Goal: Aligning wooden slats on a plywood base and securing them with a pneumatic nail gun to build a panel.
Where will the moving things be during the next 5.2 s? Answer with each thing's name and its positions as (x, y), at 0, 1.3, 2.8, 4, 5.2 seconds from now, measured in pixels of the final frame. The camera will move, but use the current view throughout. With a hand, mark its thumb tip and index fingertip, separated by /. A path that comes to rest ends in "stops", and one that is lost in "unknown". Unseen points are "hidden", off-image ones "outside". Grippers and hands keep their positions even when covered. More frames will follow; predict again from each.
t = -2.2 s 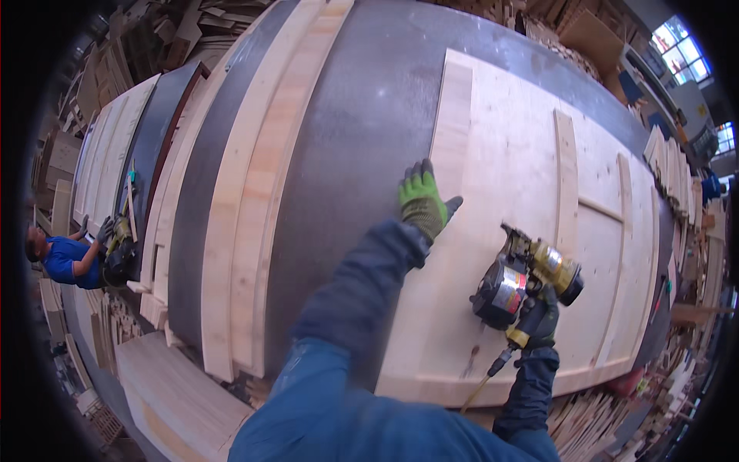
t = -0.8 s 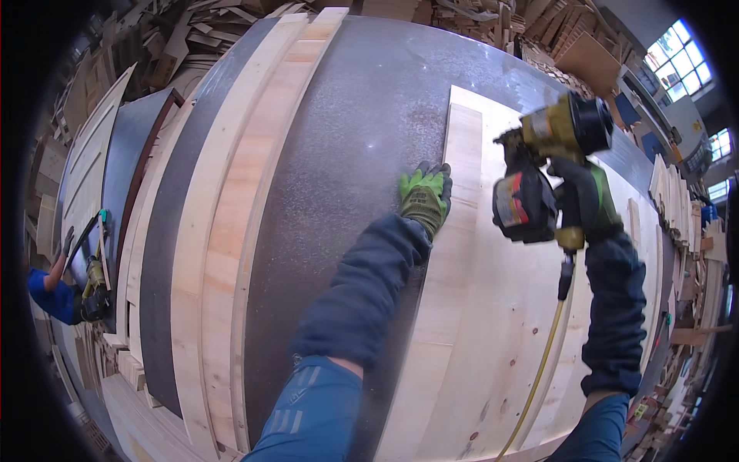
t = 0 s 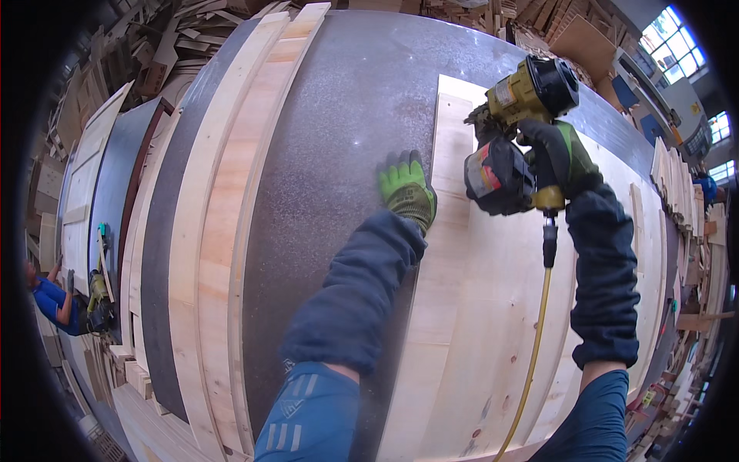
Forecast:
yellow pneumatic nail gun: (517, 129) (472, 393) outside (652, 356) (652, 356)
plywood panel with slats: (525, 271) (525, 271) (525, 271) (525, 271) (565, 426)
thin wooden spacer stick: (620, 269) (620, 269) (597, 222) (647, 333) (647, 333)
left hand: (425, 183)/(415, 153) (321, 417)/(304, 399) (608, 279)/(607, 266) (650, 393)/(655, 384) outside
right hand: (527, 127)/(520, 135) outside outside (659, 393)/(664, 387) (604, 450)/(597, 441)

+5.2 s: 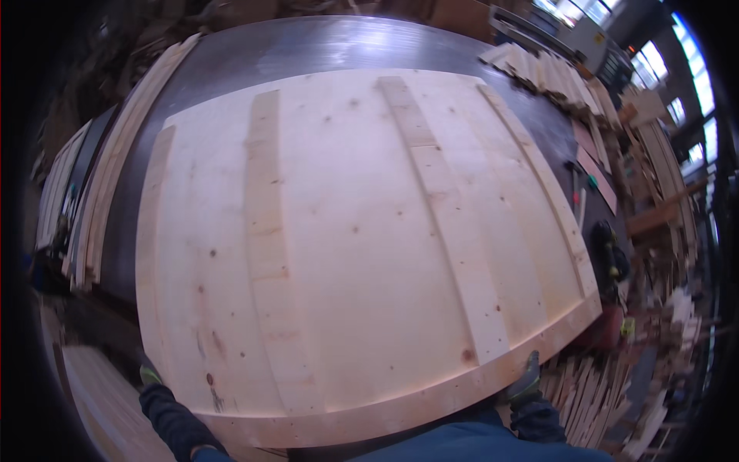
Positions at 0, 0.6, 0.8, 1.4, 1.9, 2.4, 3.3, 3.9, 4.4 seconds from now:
plywood panel with slats: (352, 243) (324, 304) (309, 318) (274, 218) (265, 295) (251, 266) (311, 268) (282, 213) (341, 185)
left hand: (178, 350)/(167, 331) outside/(266, 460) outside/(335, 455) (205, 395)/(194, 400) outside (275, 454)/(285, 445) (365, 393)/(376, 396) (309, 404)/(309, 398) (106, 334)/(99, 333)
right hand: (542, 353)/(521, 343) (537, 240)/(518, 235) (483, 179)/(489, 169) (515, 341)/(511, 351) (464, 404)/(435, 398) (450, 309)/(428, 310) (535, 324)/(530, 316) (510, 276)/(516, 268) (169, 322)/(164, 302)

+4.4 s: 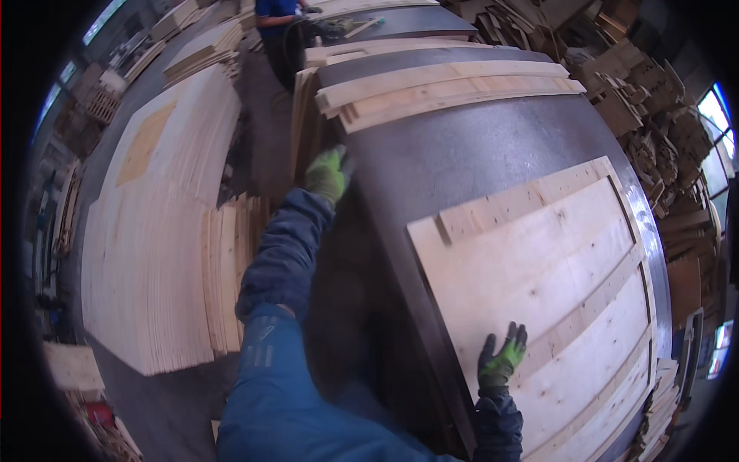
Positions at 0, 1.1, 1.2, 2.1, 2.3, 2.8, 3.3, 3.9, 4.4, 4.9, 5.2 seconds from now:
long wooden slat: hidden (480, 205) (475, 257) (470, 404) (464, 394) (489, 414) (505, 431) (515, 434) (513, 434) (500, 437) (501, 442)
left hand: (349, 165)/(341, 148) (497, 400)/(490, 403) (486, 458)/(477, 456) (500, 443)/(486, 441) (498, 445)/(494, 437) outside outside outside outside outside outside
right hand: (497, 342)/(519, 329) (522, 392)/(511, 379) (511, 457)/(496, 446) outside outside outside outside outside outside outside outside

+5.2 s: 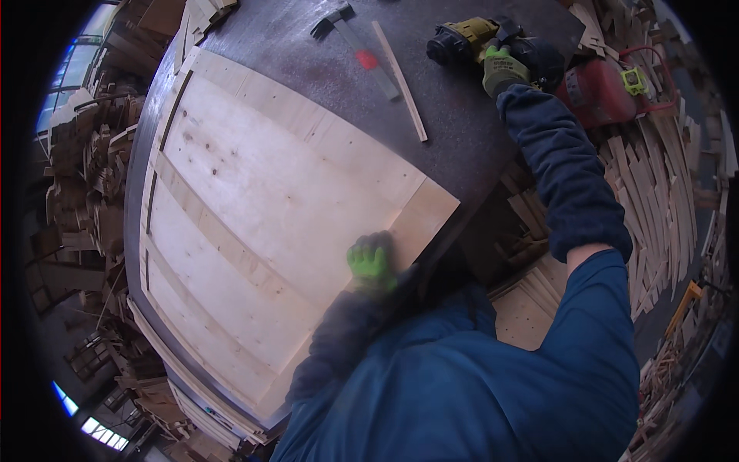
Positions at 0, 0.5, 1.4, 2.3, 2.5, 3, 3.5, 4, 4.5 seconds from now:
yellow pneumatic nail gun: (487, 49) (401, 287) (343, 425) (308, 422) (308, 427) (311, 460) outside outside outside
long wooden slat: (356, 295) (343, 317) (342, 328) stops
left hand: (418, 264)/(391, 233) (392, 287)/(359, 253) (291, 364)/(275, 356) (289, 361)/(280, 352) (286, 360)/(278, 351) (271, 404)/(249, 399) (260, 458)/(222, 436) outside/(217, 447) (269, 448)/(233, 427)
right hand: (492, 70)/(498, 47) (457, 269)/(453, 258) (380, 410)/(383, 398) (337, 404)/(341, 400) (335, 410)/(339, 403) (334, 456)/(332, 445) outside outside outside

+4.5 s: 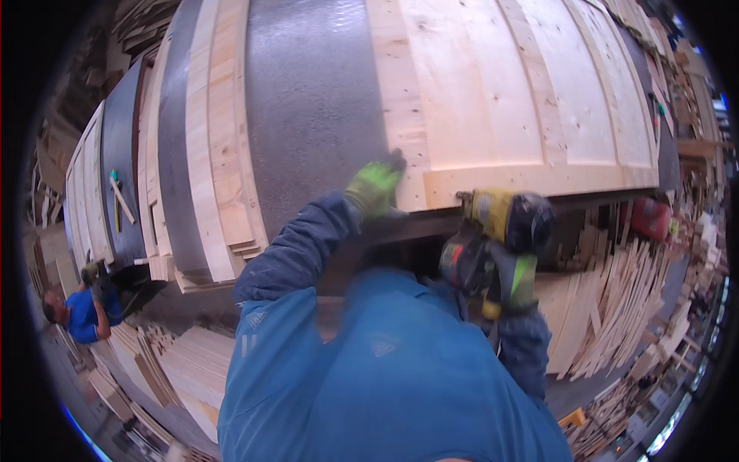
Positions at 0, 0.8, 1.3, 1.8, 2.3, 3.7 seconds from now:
yellow pneumatic nail gun: (494, 233) (579, 198) (615, 208) (641, 194) (660, 188) (677, 174)
plywood panel with slats: (537, 87) (537, 87) (537, 87) (537, 87) (537, 87) (614, 126)
long wooden slat: (554, 180) (554, 180) (554, 180) (554, 180) (554, 180) (607, 192)
left hand: (405, 217)/(404, 164) (383, 196)/(380, 159) (558, 161)/(555, 145) (558, 160)/(556, 145) (613, 169)/(615, 156) (622, 204)/(632, 184)
right hand: (493, 241)/(495, 233) (577, 203)/(577, 201) (602, 216)/(603, 214) (633, 204)/(632, 202) (652, 195)/(650, 194) (661, 188)/(652, 188)

